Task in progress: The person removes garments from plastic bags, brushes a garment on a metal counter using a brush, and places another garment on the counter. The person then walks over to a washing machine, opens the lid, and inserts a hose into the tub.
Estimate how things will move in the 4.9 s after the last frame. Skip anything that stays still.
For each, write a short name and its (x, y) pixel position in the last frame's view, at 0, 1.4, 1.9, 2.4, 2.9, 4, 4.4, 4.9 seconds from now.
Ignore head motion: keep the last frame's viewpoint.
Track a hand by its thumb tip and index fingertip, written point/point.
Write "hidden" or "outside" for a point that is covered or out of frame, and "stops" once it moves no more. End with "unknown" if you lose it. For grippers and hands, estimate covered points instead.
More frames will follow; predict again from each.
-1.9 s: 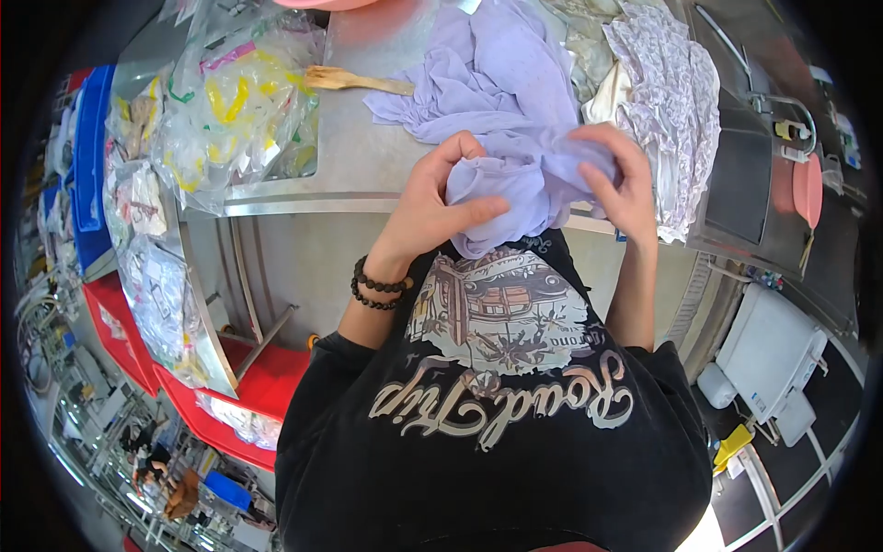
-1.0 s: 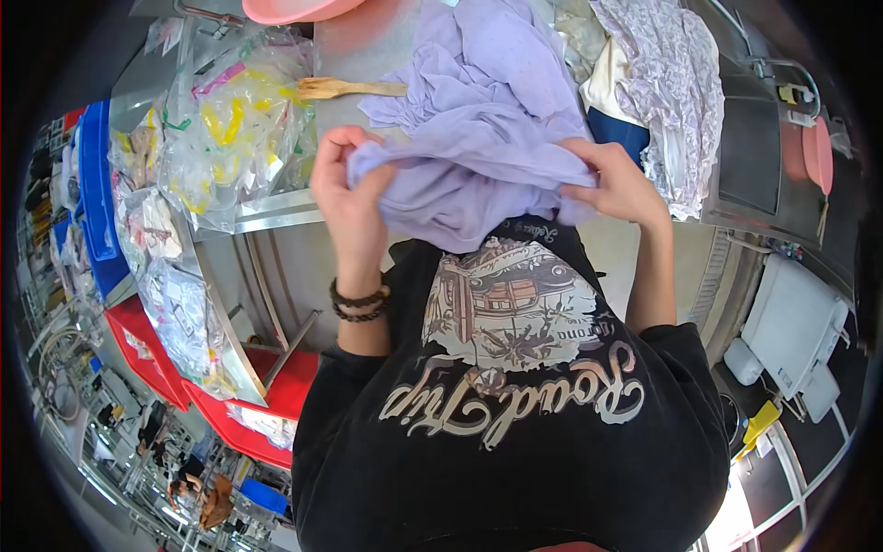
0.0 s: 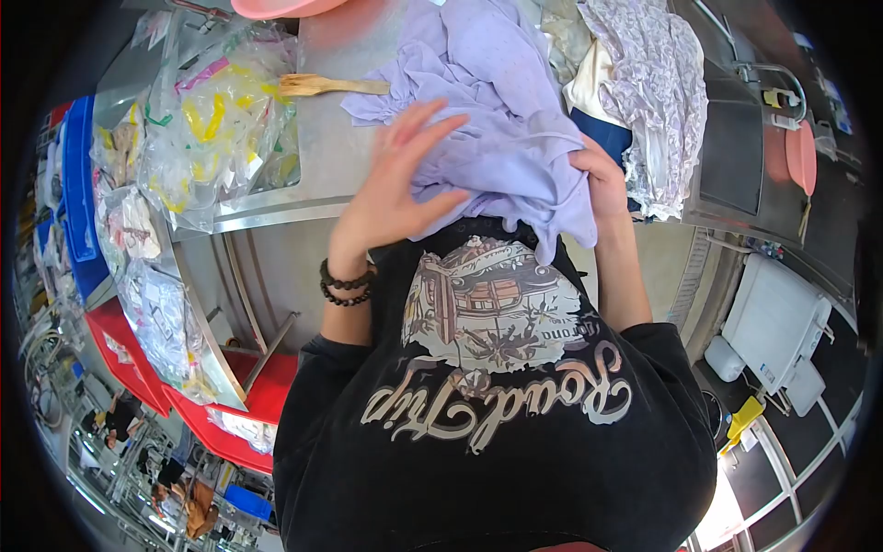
lavender garment: (490, 117) (470, 106) (481, 101) (503, 102) (473, 107) (461, 113) stops
left hand: (457, 169)/(465, 134) (414, 142)/(426, 141) (398, 165)/(391, 177) (351, 161)/(353, 163) (386, 135)/(397, 140) (417, 177)/(406, 206) (404, 155)/(412, 162) (455, 155)/(461, 163)
right hand: (566, 157)/(543, 131) (613, 164)/(595, 165) (666, 202)/(648, 195) (711, 222)/(697, 219) (620, 146)/(629, 99) (540, 144)/(524, 132) (554, 134)/(533, 120) (561, 141)/(537, 120)

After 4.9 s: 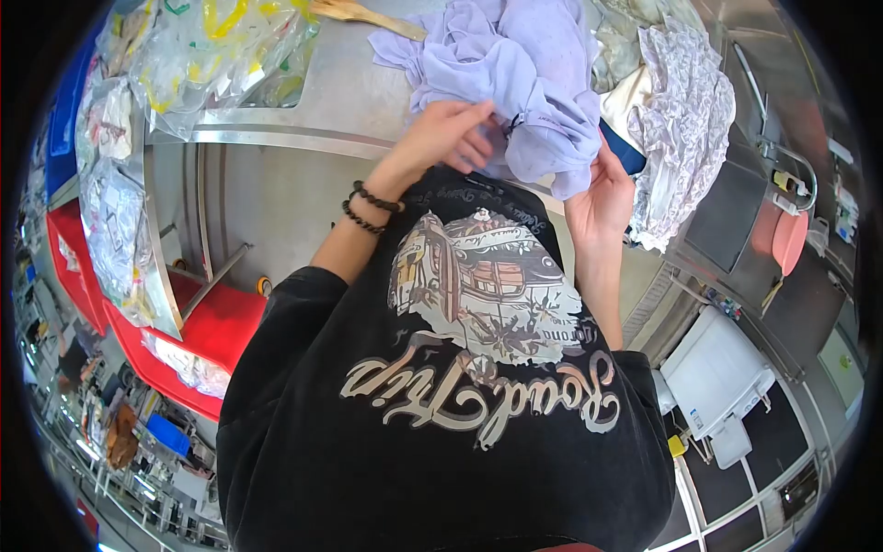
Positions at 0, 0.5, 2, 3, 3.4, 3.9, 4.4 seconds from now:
lavender garment: (510, 83) (523, 89) (418, 43) (449, 47) (443, 60) (456, 65) (462, 55)
wooden brush with black bristles: (362, 15) (362, 15) (377, 2) (540, 25) (526, 40) (562, 48) (610, 160)
left hand: (489, 122)/(490, 133) (472, 64)/(491, 92) (386, 147)/(386, 99) (491, 120)/(490, 58) (503, 156)/(483, 79) (485, 165)/(462, 65) (441, 140)/(422, 48)
right hand: (601, 147)/(584, 119) (618, 157)/(600, 128) (405, 15)/outside (579, 140)/(554, 62) (573, 168)/(544, 92) (592, 156)/(577, 83) (596, 229)/(600, 189)

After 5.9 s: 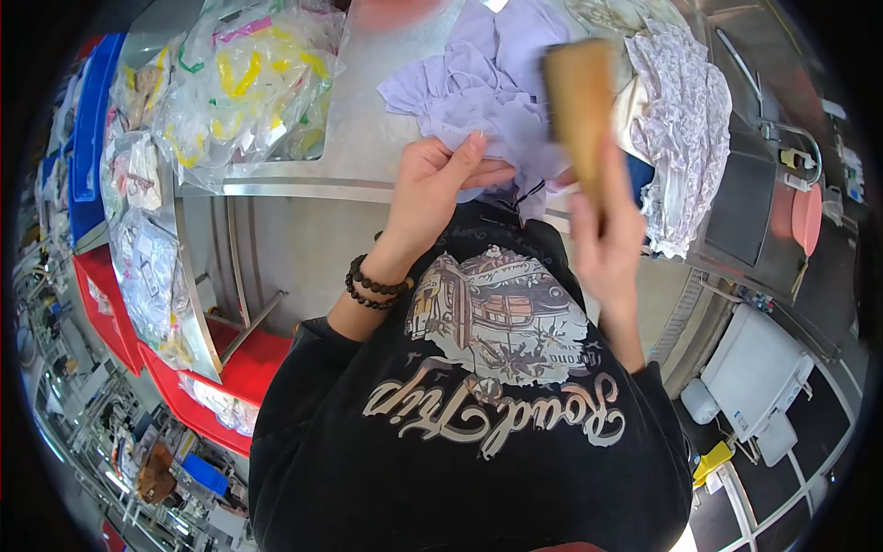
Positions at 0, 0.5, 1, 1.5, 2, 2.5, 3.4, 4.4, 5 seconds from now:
lavender garment: (486, 99) (489, 81) (511, 115) (510, 130) (496, 124) (502, 121) (509, 96) (502, 93) (417, 83)
wooden brush with black bristles: (585, 117) (547, 138) (642, 153) (584, 69) (545, 136) (608, 123) (637, 124) (634, 150) outside
left hand: (477, 141)/(498, 145) (449, 151)/(466, 149) (412, 136)/(451, 119) (468, 126)/(519, 123) (425, 145)/(463, 129) (372, 115)/(438, 84) (523, 179)/(510, 185) (472, 148)/(485, 122) (396, 121)/(375, 94)
right hand: (577, 198)/(606, 136) (572, 221)/(589, 167) (601, 213)/(623, 177) (560, 161)/(572, 105) (556, 216)/(556, 171) (560, 172)/(570, 148) (596, 157)/(611, 140) (574, 170)/(599, 163) outside

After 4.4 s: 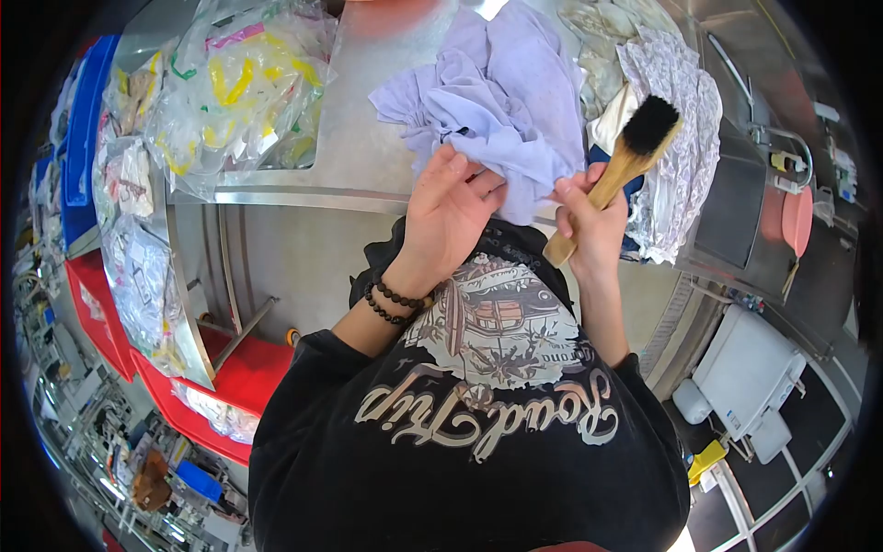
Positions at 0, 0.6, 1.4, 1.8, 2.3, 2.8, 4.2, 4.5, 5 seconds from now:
lavender garment: (494, 108) (410, 96) (480, 90) (525, 98) (548, 119) (553, 134) (530, 135) (487, 132) (502, 142)
wooden brush with black bristles: (624, 163) outside (488, 85) (515, 114) (548, 145) (466, 71) (442, 153) (521, 167) (567, 144)
left hand: (464, 164)/(477, 137) (389, 135)/(368, 106) (447, 93)/(416, 61) (487, 118)/(444, 63) (479, 145)/(402, 59) (478, 206)/(406, 92) (436, 126)/(458, 137) (367, 120)/(394, 113) (396, 99)/(430, 89)
right hand: (564, 183)/(588, 176) outside (531, 124)/(511, 91) (570, 178)/(566, 147) (581, 206)/(588, 178) (515, 161)/(528, 159) (541, 227)/(533, 184) (553, 225)/(548, 194) (560, 212)/(571, 186)

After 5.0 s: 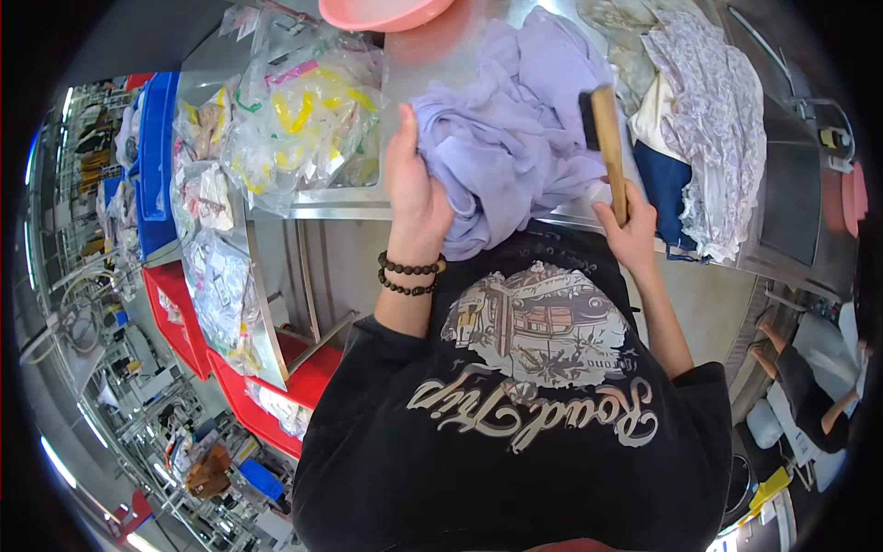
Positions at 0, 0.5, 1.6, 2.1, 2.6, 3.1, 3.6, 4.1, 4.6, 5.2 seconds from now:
lavender garment: (508, 138) (533, 133) (503, 139) (512, 121) (550, 131) (593, 159) (692, 53) (727, 124) (698, 72) (698, 72)
wooden brush with black bristles: (607, 142) (621, 62) (437, 100) stops
left hand: (410, 115)/(436, 102) (500, 162)/(486, 125) (391, 180)/(392, 167) (373, 116)/(361, 100) (510, 204)/(547, 136) (555, 153)/(553, 141) (776, 50)/(757, 25) (623, 194)/(629, 180) (458, 311)/(458, 304) (404, 377)/(407, 372)
right hand: (594, 205)/(603, 178) (583, 147)/(587, 120) (530, 128)/(540, 123) (574, 222)/(573, 210) (643, 338)/(626, 333) (697, 383)/(688, 380) (758, 324)/(759, 314) (683, 284)/(686, 286) (645, 279)/(652, 280) (453, 249)/(457, 248)

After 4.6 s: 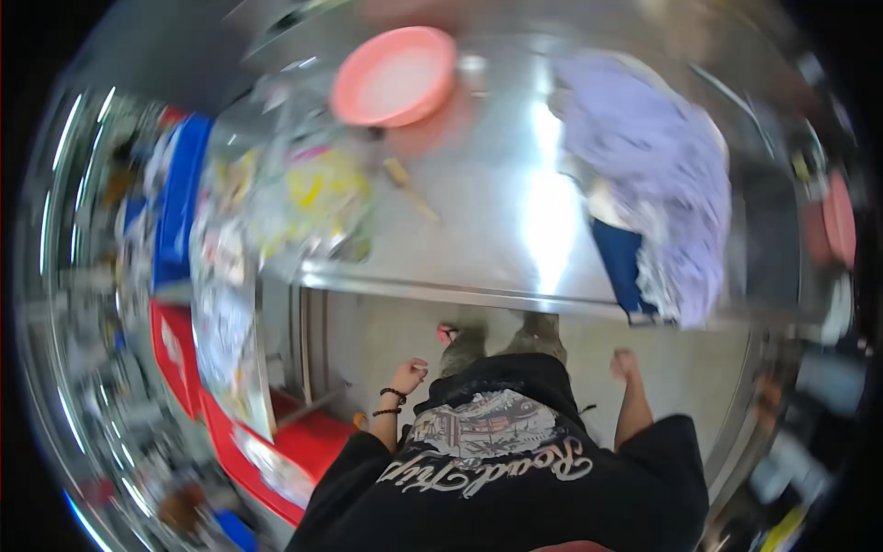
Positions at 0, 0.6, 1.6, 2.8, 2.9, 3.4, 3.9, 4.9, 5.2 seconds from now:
large bagged pale blue folded garment: (223, 324) (223, 324) (228, 336) (173, 320) stops
clear bag with small bunched blue garment: hidden (207, 358) (207, 358) (205, 354) (211, 351) (182, 337) (207, 324) (187, 338) (189, 348)
left hand: (422, 371)/(424, 365) (379, 433)/(382, 429) (282, 400)/(284, 397) (203, 351)/(199, 357) (209, 356)/(208, 358) (181, 372)/(177, 365) (179, 368)/(177, 365) (165, 381)/(161, 378) (178, 378)/(180, 380)
right hand: (613, 347)/(620, 349) (423, 318)/(428, 317) (232, 327)/(228, 327) (240, 331)/(240, 312) (242, 335)/(243, 316) (197, 336)/(203, 331) (189, 309)/(187, 312) (177, 324)/(172, 324) (168, 343)/(165, 349)

